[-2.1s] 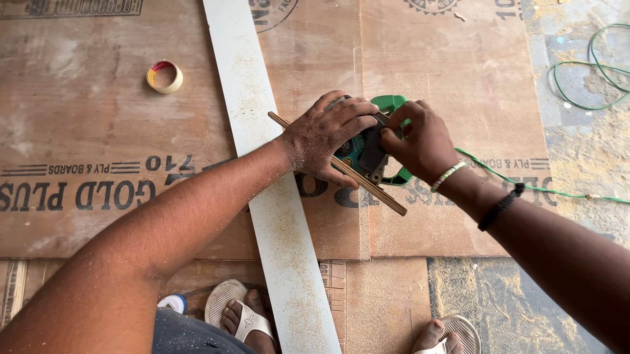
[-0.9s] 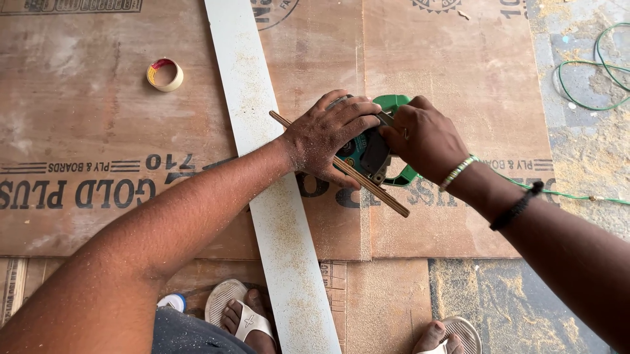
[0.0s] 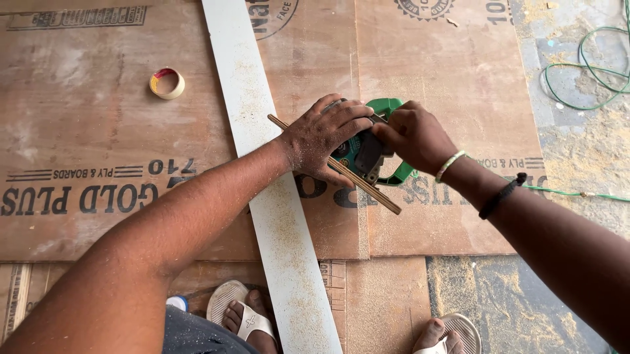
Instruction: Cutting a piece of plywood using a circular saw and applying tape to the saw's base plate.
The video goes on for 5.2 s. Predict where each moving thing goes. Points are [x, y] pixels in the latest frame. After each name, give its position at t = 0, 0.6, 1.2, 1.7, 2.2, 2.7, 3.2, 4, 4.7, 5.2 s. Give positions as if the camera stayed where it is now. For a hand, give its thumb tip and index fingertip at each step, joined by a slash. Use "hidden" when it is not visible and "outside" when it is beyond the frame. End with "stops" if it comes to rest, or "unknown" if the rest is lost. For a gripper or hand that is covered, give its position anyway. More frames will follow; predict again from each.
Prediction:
green circular saw with plywood base: [368, 148] [364, 146] [328, 161] [311, 164] [321, 167] [338, 173] [342, 197] [313, 154] [315, 165] [315, 165]
roll of masking tape: [166, 84] [166, 84] [166, 84] [166, 84] [166, 84] [166, 84] [154, 87] [317, 208] [349, 167] [380, 191]
left hand: [352, 191]/[371, 121] [347, 188]/[365, 121] [278, 179]/[299, 93] [262, 179]/[272, 92] [269, 163]/[263, 79] [185, 114]/[156, 102] [185, 115]/[170, 108] [356, 197]/[360, 195] [335, 111]/[354, 155] [354, 174]/[359, 166]
right hand: [378, 131]/[391, 140] [412, 113]/[403, 135] [374, 181]/[363, 194] [356, 185]/[348, 193] [360, 192]/[358, 198] [368, 197]/[368, 201] [373, 211]/[377, 201] [346, 191]/[363, 152] [366, 170]/[358, 151] [372, 170]/[365, 173]

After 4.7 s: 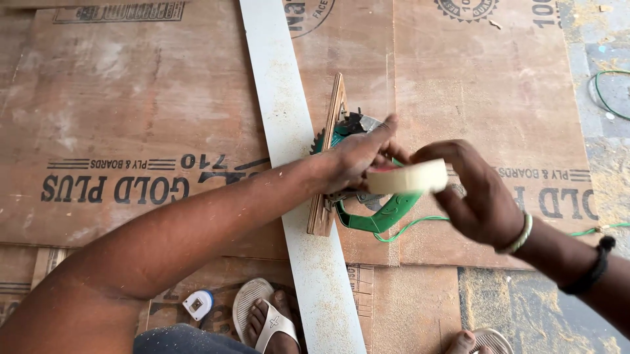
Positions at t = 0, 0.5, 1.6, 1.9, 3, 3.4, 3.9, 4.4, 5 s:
green circular saw with plywood base: [359, 172] [359, 172] [359, 172] [359, 172] [359, 172] [359, 172] [359, 172] [372, 168] [373, 168]
roll of masking tape: [408, 178] [442, 206] [451, 200] [445, 197] [415, 233] [412, 234] stops
left hand: [393, 118]/[407, 163] [418, 189]/[420, 179] [415, 168]/[412, 165] [412, 164]/[403, 163] [369, 171]/[358, 162] [369, 176]/[357, 165] [386, 191]/[401, 136] [369, 195]/[398, 142] [367, 171]/[399, 136]
right hand: [430, 184]/[423, 164] [429, 180]/[418, 182] [446, 193]/[410, 144] [443, 202]/[413, 156] [390, 198]/[385, 221] [390, 200]/[382, 221] [384, 199]/[380, 214] stops

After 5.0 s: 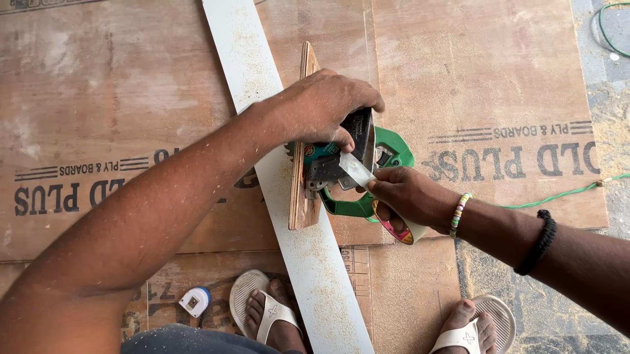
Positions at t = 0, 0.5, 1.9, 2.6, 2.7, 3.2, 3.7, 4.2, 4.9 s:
green circular saw with plywood base: [350, 149] [347, 148] [347, 134] [352, 136] [352, 139] [356, 146] [355, 144] [355, 145] [351, 152]
roll of masking tape: [399, 221] [400, 219] [394, 216] [372, 217] [373, 218] [410, 236] [389, 208] [396, 209] [421, 219]
left hand: [347, 152]/[380, 107] [373, 193]/[380, 131] [368, 170]/[376, 132] [372, 169]/[378, 138] [372, 170]/[375, 135] [362, 174]/[380, 127] [366, 195]/[391, 127] [365, 199]/[400, 126] [352, 185]/[398, 126]
right hand: [367, 181]/[363, 197] [374, 183]/[367, 197] [378, 179]/[380, 197] [378, 178]/[375, 190] [379, 179]/[373, 188] [401, 201]/[382, 197] [378, 173]/[367, 175] [369, 174]/[369, 191] [390, 194]/[376, 187]

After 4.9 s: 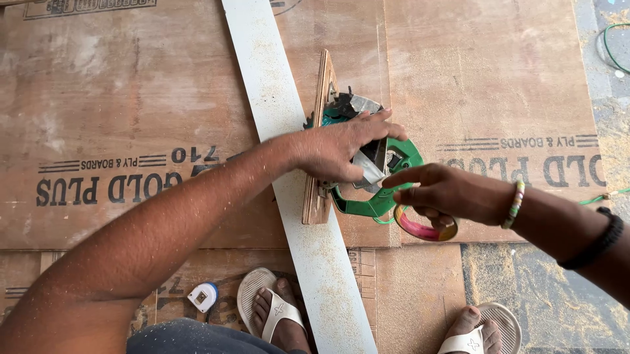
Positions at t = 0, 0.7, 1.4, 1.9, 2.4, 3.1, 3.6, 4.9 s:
roll of masking tape: [425, 222] [414, 219] [423, 214] [427, 207] [431, 198] hidden hidden [401, 240]
left hand: [360, 187]/[405, 133] [353, 167]/[402, 126] [354, 156]/[343, 150] [354, 159]/[337, 147] [357, 165]/[343, 149] [361, 165]/[341, 142] [366, 176]/[329, 130] [381, 178]/[369, 171]
right hand: [396, 196]/[383, 190] [383, 208]/[373, 200] [393, 199]/[392, 206] [389, 191]/[387, 186] [389, 176]/[386, 184] [385, 205]/[381, 190] [388, 215]/[382, 202] [386, 210]/[377, 219]

